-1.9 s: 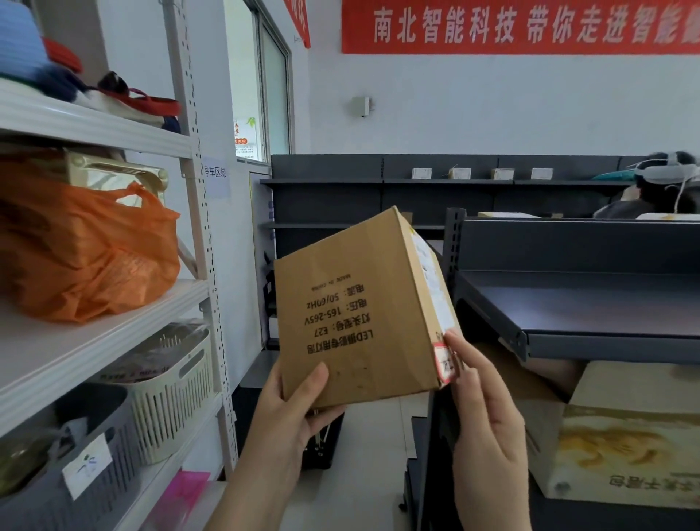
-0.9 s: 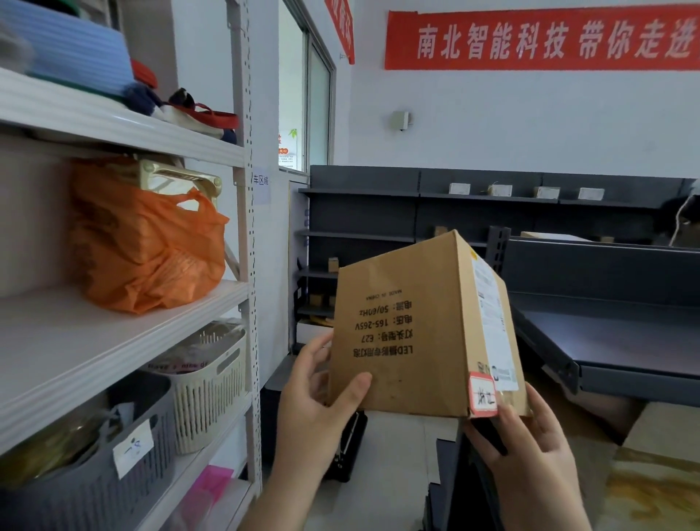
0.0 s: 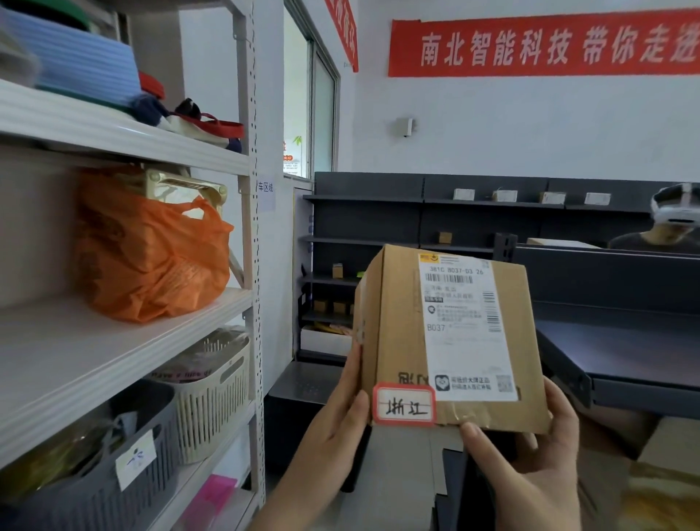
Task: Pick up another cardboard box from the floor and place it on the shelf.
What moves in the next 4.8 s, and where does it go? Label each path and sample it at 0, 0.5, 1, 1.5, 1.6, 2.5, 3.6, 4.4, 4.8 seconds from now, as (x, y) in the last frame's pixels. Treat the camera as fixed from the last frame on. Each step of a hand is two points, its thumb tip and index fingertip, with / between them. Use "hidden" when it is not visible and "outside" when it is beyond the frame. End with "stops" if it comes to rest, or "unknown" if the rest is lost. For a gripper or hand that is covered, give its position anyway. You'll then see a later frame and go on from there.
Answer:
brown cardboard box with shipping label: (448, 339) (448, 345) (489, 372) outside outside hidden hidden hidden hidden
left hand: (377, 385)/(361, 330) (363, 387)/(367, 339) (401, 413)/(396, 352) (563, 512)/(552, 421) outside/(605, 448) outside unknown
right hand: (451, 430)/(532, 378) (449, 448)/(521, 380) (501, 499)/(577, 418) outside outside unknown

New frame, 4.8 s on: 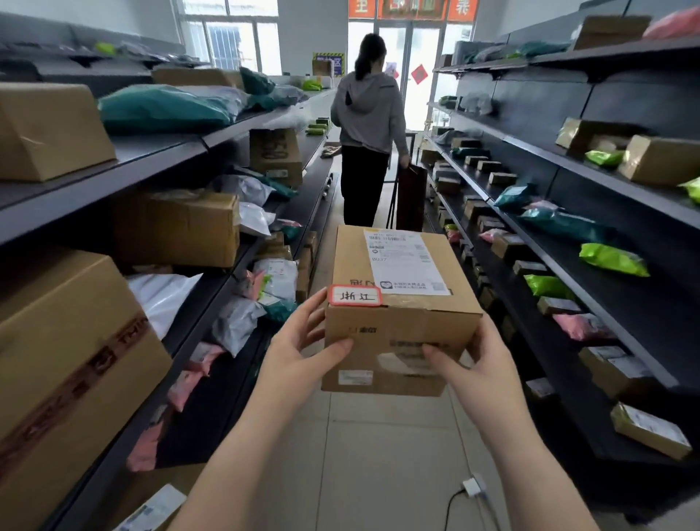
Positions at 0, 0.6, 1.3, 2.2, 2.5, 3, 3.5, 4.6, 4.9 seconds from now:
brown cardboard box with shipping label: (400, 311) (429, 225) (400, 175) (419, 152) (419, 142) (417, 131) (417, 123) (415, 112) (422, 109)
left hand: (352, 343)/(334, 286) (404, 241)/(385, 216) (382, 184)/(373, 168) (407, 157)/(400, 148) (408, 148)/(402, 139) (406, 136)/(403, 129) (409, 127)/(404, 121) (407, 116)/(406, 111) (416, 112)/(414, 106)
right hand: (422, 349)/(444, 299) (444, 249)/(459, 222) (407, 188)/(421, 173) (425, 163)/(433, 152) (424, 151)/(432, 141) (421, 139)/(429, 129) (421, 130)/(427, 122) (417, 118)/(424, 111) (425, 114)/(431, 108)

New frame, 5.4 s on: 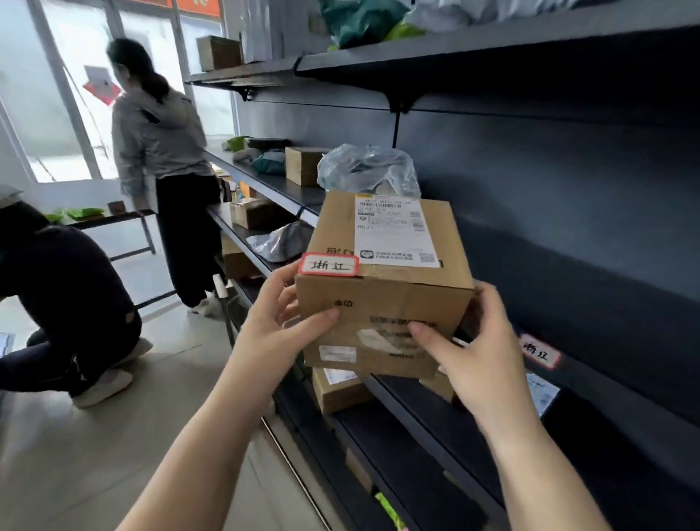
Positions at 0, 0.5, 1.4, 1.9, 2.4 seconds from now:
brown cardboard box with shipping label: (385, 285) (488, 234) (591, 263) (617, 256) (628, 255)
left hand: (339, 316)/(322, 261) (441, 241)/(440, 206) (538, 255)/(543, 232) (569, 246)/(569, 227) (581, 249)/(580, 228)
right hand: (406, 325)/(441, 278) (504, 263)/(550, 231) (605, 289)/(671, 270) (636, 277)/(696, 265) (650, 276)/outside

